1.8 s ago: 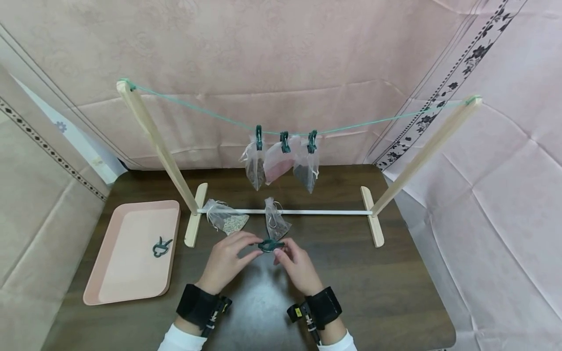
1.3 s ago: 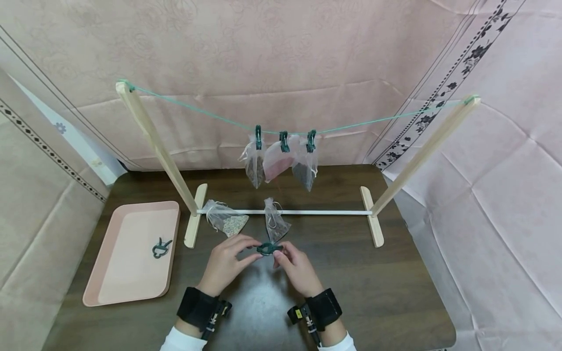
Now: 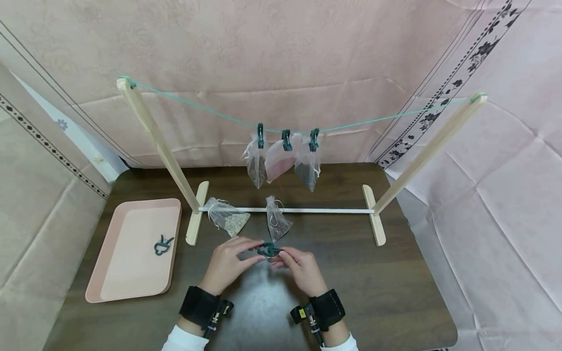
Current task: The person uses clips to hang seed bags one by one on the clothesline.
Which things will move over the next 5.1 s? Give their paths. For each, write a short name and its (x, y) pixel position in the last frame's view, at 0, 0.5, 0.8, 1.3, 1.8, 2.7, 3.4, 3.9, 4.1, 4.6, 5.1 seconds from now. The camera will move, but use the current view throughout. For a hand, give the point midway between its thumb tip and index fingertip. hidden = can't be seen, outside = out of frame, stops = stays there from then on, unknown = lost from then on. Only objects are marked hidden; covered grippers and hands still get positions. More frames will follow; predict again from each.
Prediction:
dark green plastic clip: (269, 251) (276, 248) (286, 248) (300, 250) (300, 250) (303, 253) (312, 242) (315, 209) (306, 189) (272, 146) (249, 138)
mesh bag of pale seeds: (230, 218) (230, 218) (230, 218) (230, 218) (230, 218) (233, 220) (231, 218) (228, 201) (229, 191) (226, 165) (230, 161)
left hand: (261, 251) (256, 241) (234, 223) (220, 213) (219, 205) (217, 211) (226, 206) (222, 187) (223, 174) (221, 144) (225, 130)
right hand: (274, 254) (282, 254) (293, 255) (305, 258) (306, 259) (307, 261) (317, 250) (321, 215) (315, 195) (286, 159) (264, 146)

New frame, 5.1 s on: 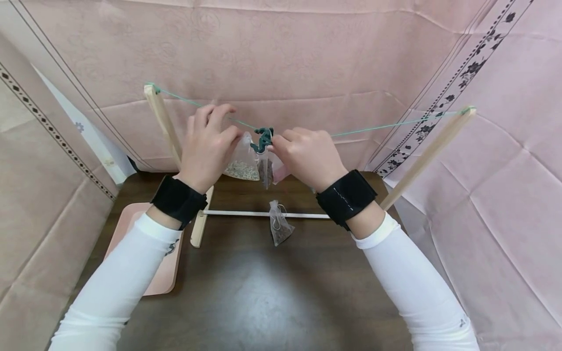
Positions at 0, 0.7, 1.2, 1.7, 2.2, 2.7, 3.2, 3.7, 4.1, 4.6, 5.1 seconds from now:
dark green plastic clip: (262, 141) (258, 135) (255, 135) (250, 139) (251, 143) (252, 144) (255, 144) stops
left hand: (238, 134) (245, 129) (245, 130) (241, 134) (241, 135) (242, 139) (247, 140) (244, 148) (237, 178) (231, 223) (208, 242)
right hand: (274, 149) (273, 139) (266, 136) (259, 141) (256, 148) (255, 148) (257, 145) (270, 143) (301, 166) (335, 219) (325, 249)

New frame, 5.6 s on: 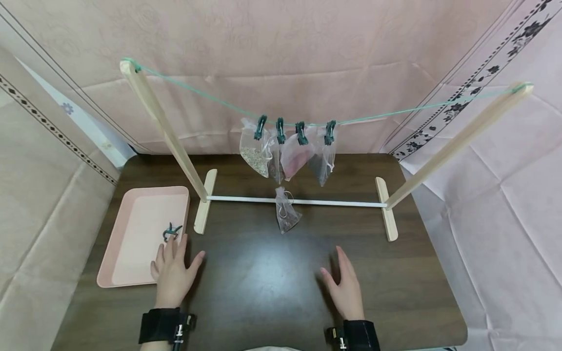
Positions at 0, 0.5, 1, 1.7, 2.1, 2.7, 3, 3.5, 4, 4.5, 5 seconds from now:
dark green plastic clip: (171, 232) (171, 232) (171, 232) (173, 228) (172, 229) (165, 226) (165, 217) (223, 231) (256, 241) (273, 246) (276, 247)
left hand: (190, 244) (159, 229) (164, 215) (176, 228) (173, 231) (168, 226) (166, 214) (229, 227) (262, 239) (279, 242) (277, 242)
right hand: (328, 257) (337, 260) (344, 262) (349, 263) (348, 263) (349, 263) (348, 256) (322, 239) (295, 234) (284, 237) (279, 245)

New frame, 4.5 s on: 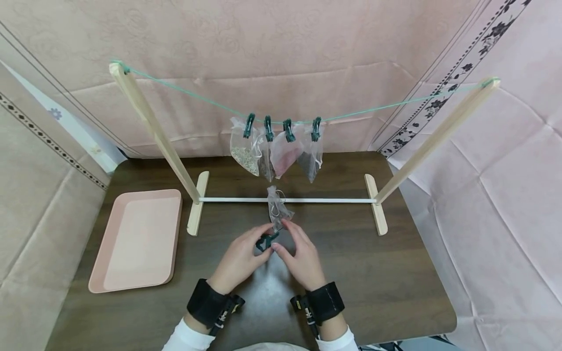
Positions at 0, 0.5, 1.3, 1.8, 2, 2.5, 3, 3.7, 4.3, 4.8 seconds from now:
dark green plastic clip: (265, 242) (268, 242) (269, 246) (276, 244) (276, 245) (275, 247) (274, 250) (274, 250) (274, 251) (280, 248)
left hand: (271, 238) (270, 238) (269, 240) (270, 248) (269, 249) (268, 250) (267, 252) (268, 254) (269, 254) (274, 250)
right hand: (276, 232) (271, 241) (273, 249) (279, 246) (280, 247) (278, 251) (278, 252) (278, 253) (280, 254) (286, 254)

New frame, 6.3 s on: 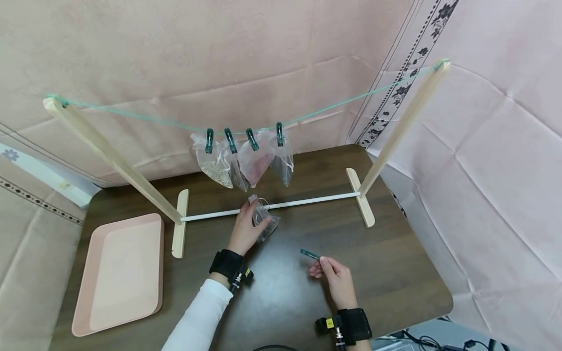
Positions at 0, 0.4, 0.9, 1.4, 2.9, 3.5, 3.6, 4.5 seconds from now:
dark green plastic clip: (310, 254) (310, 256) (311, 256) (322, 252) (335, 154) (320, 132) (317, 127) (307, 120)
mesh bag of brown seeds: (265, 220) (267, 221) (269, 223) (271, 227) (301, 179) (299, 164) (300, 163) (296, 156)
left hand: (260, 208) (259, 205) (262, 210) (269, 215) (303, 153) (306, 132) (307, 129) (301, 126)
right hand: (316, 262) (317, 263) (316, 263) (326, 260) (350, 161) (338, 140) (335, 135) (321, 123)

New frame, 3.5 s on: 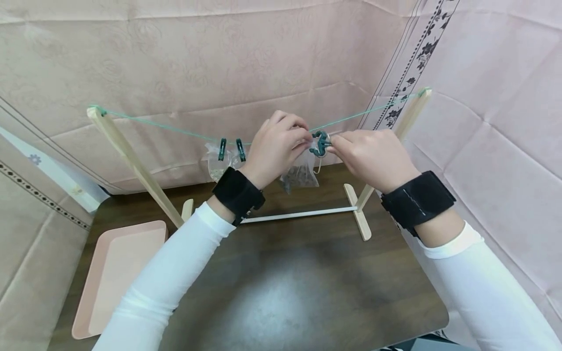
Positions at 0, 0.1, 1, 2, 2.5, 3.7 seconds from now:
dark green plastic clip: (321, 143) (318, 139) (310, 133) (307, 143) (306, 146) (309, 148)
left hand: (308, 143) (309, 141) (304, 139) (300, 145) stops
right hand: (335, 150) (333, 146) (321, 136) (317, 148) (314, 152) (310, 148)

